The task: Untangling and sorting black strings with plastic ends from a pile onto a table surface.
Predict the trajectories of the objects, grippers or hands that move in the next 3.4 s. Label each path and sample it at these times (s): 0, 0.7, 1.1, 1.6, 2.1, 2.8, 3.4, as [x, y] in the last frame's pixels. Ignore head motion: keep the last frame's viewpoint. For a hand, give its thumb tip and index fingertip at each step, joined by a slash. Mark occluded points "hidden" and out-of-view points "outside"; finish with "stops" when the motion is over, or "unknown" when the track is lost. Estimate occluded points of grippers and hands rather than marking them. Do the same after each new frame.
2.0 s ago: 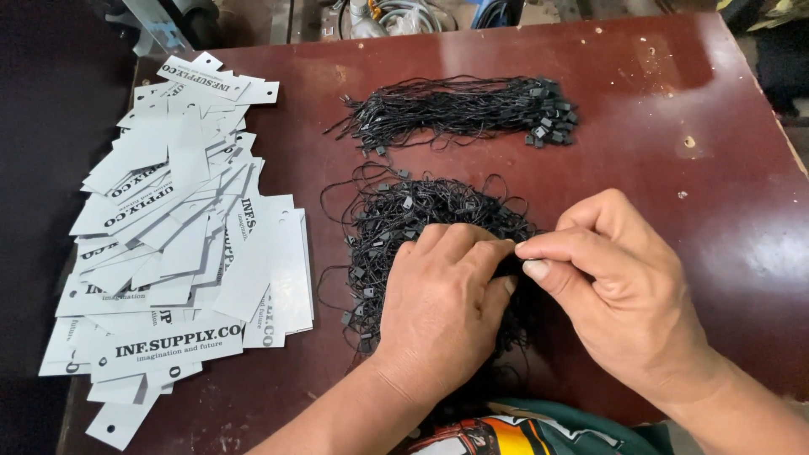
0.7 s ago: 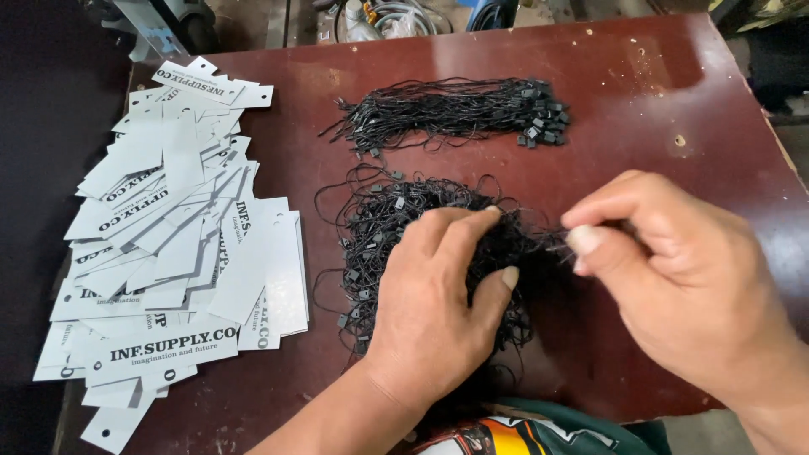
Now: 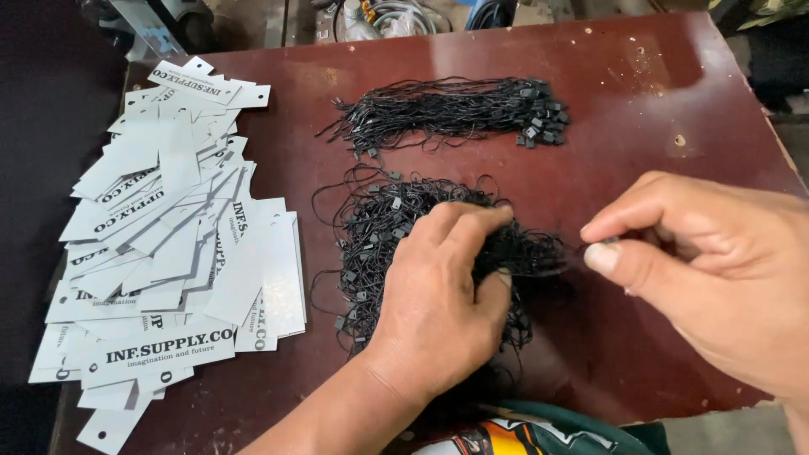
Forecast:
black string with plastic ends: [562, 250] [690, 253] [554, 211] [478, 180] [469, 81] [456, 91] hidden
left hand: [506, 276]/[508, 217] [499, 276]/[508, 204] [478, 243]/[482, 263] [365, 190]/[361, 212] [362, 98]/[363, 110] [359, 106]/[358, 115] [410, 190]/[414, 175]
right hand: [595, 246]/[602, 237] [711, 199]/[680, 189] [629, 160]/[634, 148] [589, 163]/[595, 156] [572, 71]/[571, 66] [549, 89]/[544, 83] [567, 198]/[563, 187]

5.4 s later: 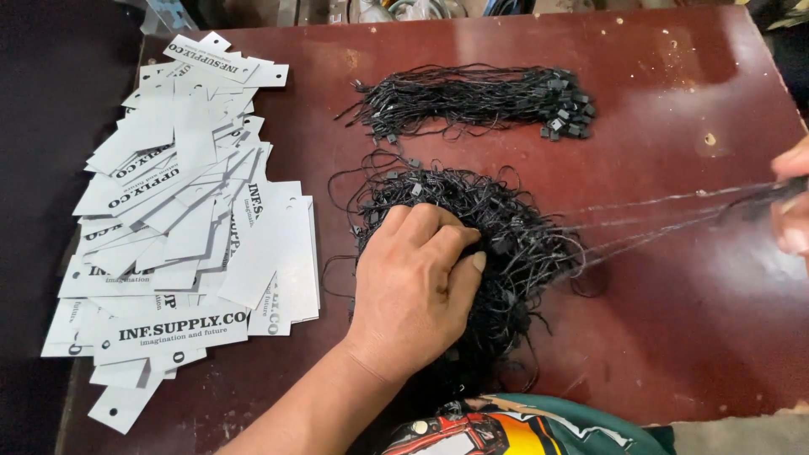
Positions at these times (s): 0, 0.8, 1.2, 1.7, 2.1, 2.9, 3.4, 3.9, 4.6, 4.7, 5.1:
black string with plastic ends: hidden [557, 254] [534, 286] [514, 279] [531, 224] [465, 206] [446, 198] [463, 254] [470, 194] [473, 198] [540, 222]
left hand: [482, 251]/[476, 241] [502, 266]/[513, 260] [521, 279]/[525, 284] [487, 229]/[486, 259] [460, 197]/[455, 225] [368, 157]/[374, 191] [310, 187]/[318, 220] [440, 228]/[445, 246] [339, 177]/[356, 217] [351, 197]/[354, 221] [508, 247]/[514, 253]

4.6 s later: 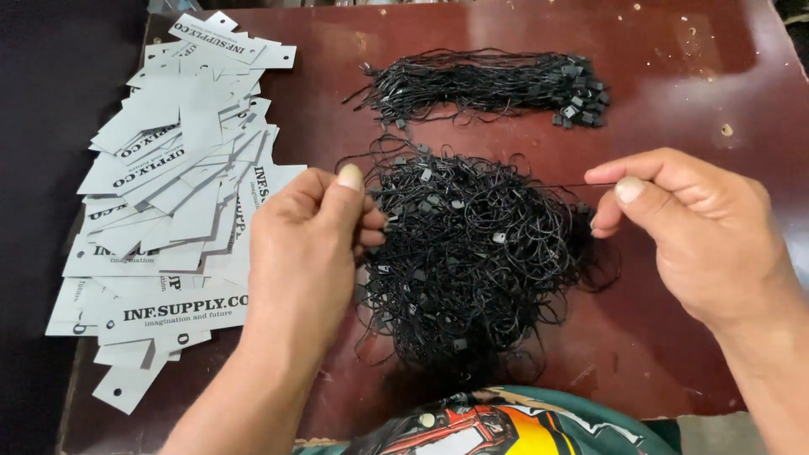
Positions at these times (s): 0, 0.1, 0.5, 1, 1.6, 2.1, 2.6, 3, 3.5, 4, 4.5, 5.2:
black string with plastic ends: [483, 187] [486, 191] [556, 217] [495, 136] [497, 69] hidden hidden hidden hidden hidden hidden hidden
black string with plastic ends: hidden hidden hidden hidden hidden hidden hidden [577, 215] [572, 227] [605, 156] [593, 196] [504, 71]
left hand: [349, 167]/[366, 208] [362, 188]/[364, 213] [522, 242]/[528, 248] [382, 146]/[365, 163] [403, 74]/[385, 81] [379, 85]/[378, 77] [459, 224]/[458, 210] [459, 224]/[456, 211] [587, 272]/[595, 180] [440, 215]/[448, 217] [582, 244]/[585, 242] [405, 80]/[390, 86]
right hand: [623, 181]/[595, 172] [618, 188]/[596, 182] [579, 212]/[594, 192] [600, 125]/[612, 119] [598, 66]/[592, 60] [618, 72]/[612, 55] [617, 206]/[603, 192] [599, 210]/[596, 213] [579, 223]/[582, 216] [766, 107]/[771, 78] [621, 162]/[627, 144] [611, 66]/[610, 59]

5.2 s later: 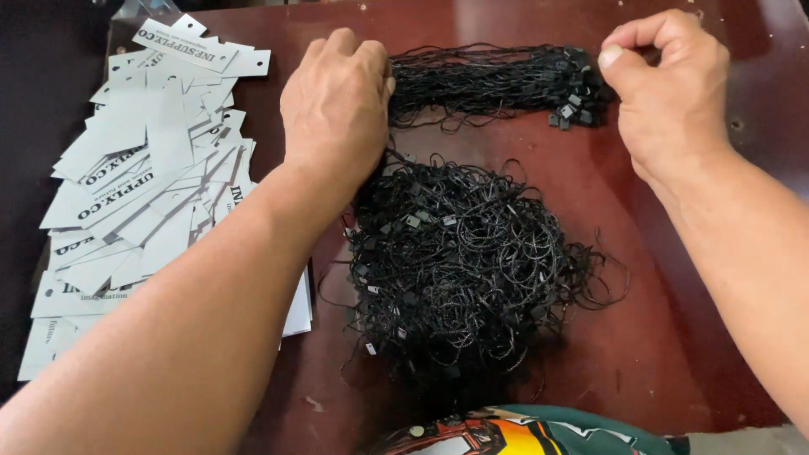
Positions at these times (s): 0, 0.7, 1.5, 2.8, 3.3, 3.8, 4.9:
left hand: [387, 76]/[371, 83] [375, 72]/[364, 81] [479, 229]/[469, 211] [473, 239]/[466, 228] [475, 240]/[468, 222] [474, 240]/[466, 224] [502, 263]/[474, 229]
right hand: [612, 53]/[612, 46] [602, 62]/[594, 56] [569, 244]/[563, 239] [582, 221]/[576, 212] [582, 221]/[575, 215] [614, 226]/[602, 214] [568, 262]/[566, 230]

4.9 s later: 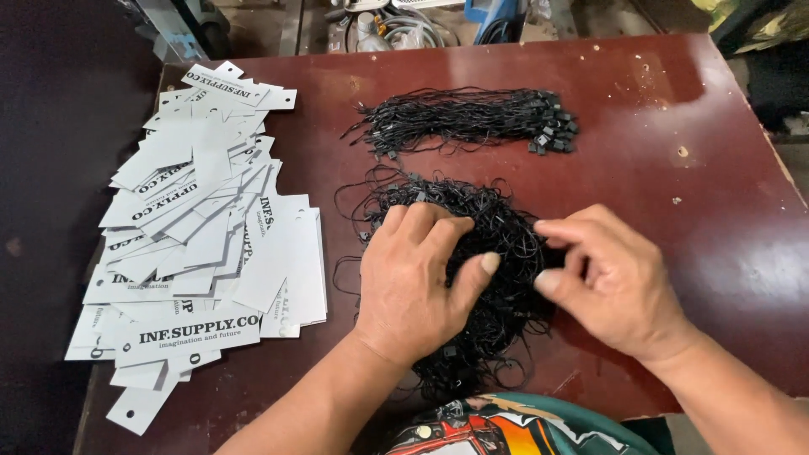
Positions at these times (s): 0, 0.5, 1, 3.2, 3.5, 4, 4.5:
black string with plastic ends: hidden [551, 247] [550, 231] hidden [551, 260] [620, 221] [588, 215]
left hand: [491, 252]/[468, 227] [460, 240]/[464, 232] [462, 240]/[464, 233] [496, 275]/[493, 192] [559, 283]/[567, 246] [513, 291]/[516, 260] [479, 258]/[485, 273]
right hand: [547, 259]/[544, 233] [567, 252]/[565, 242] [583, 240]/[576, 224] unknown

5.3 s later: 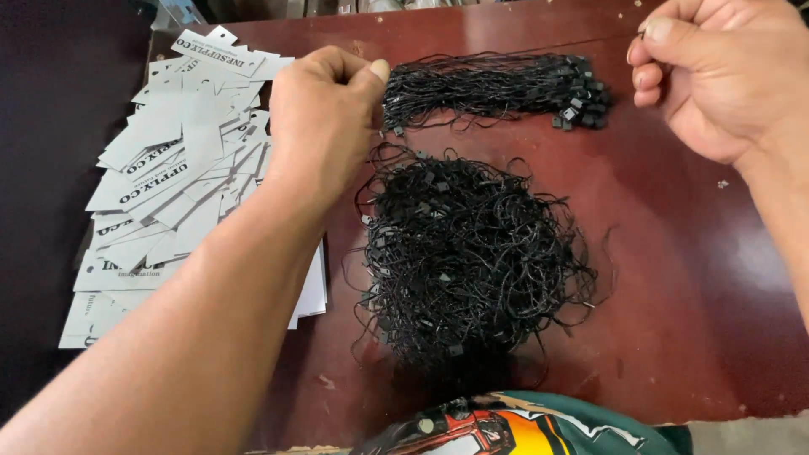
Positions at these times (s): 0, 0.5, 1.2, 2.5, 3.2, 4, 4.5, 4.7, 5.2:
black string with plastic ends: [512, 51] [496, 62] [490, 72] hidden hidden hidden hidden hidden hidden
black string with plastic ends: hidden hidden hidden hidden hidden hidden hidden [502, 295] [557, 268]
left hand: [380, 67]/[376, 98] [387, 73]/[388, 84] [381, 94]/[384, 99] [429, 148]/[439, 138] [491, 260]/[481, 266] [480, 262]/[483, 259] stops
right hand: [642, 32]/[648, 41] [602, 52]/[602, 59] [600, 66]/[598, 67] [620, 192]/[612, 179] [571, 261]/[568, 249] [573, 260]/[567, 266] [545, 283]/[538, 275] [503, 303]/[510, 294] [587, 281]/[591, 272]

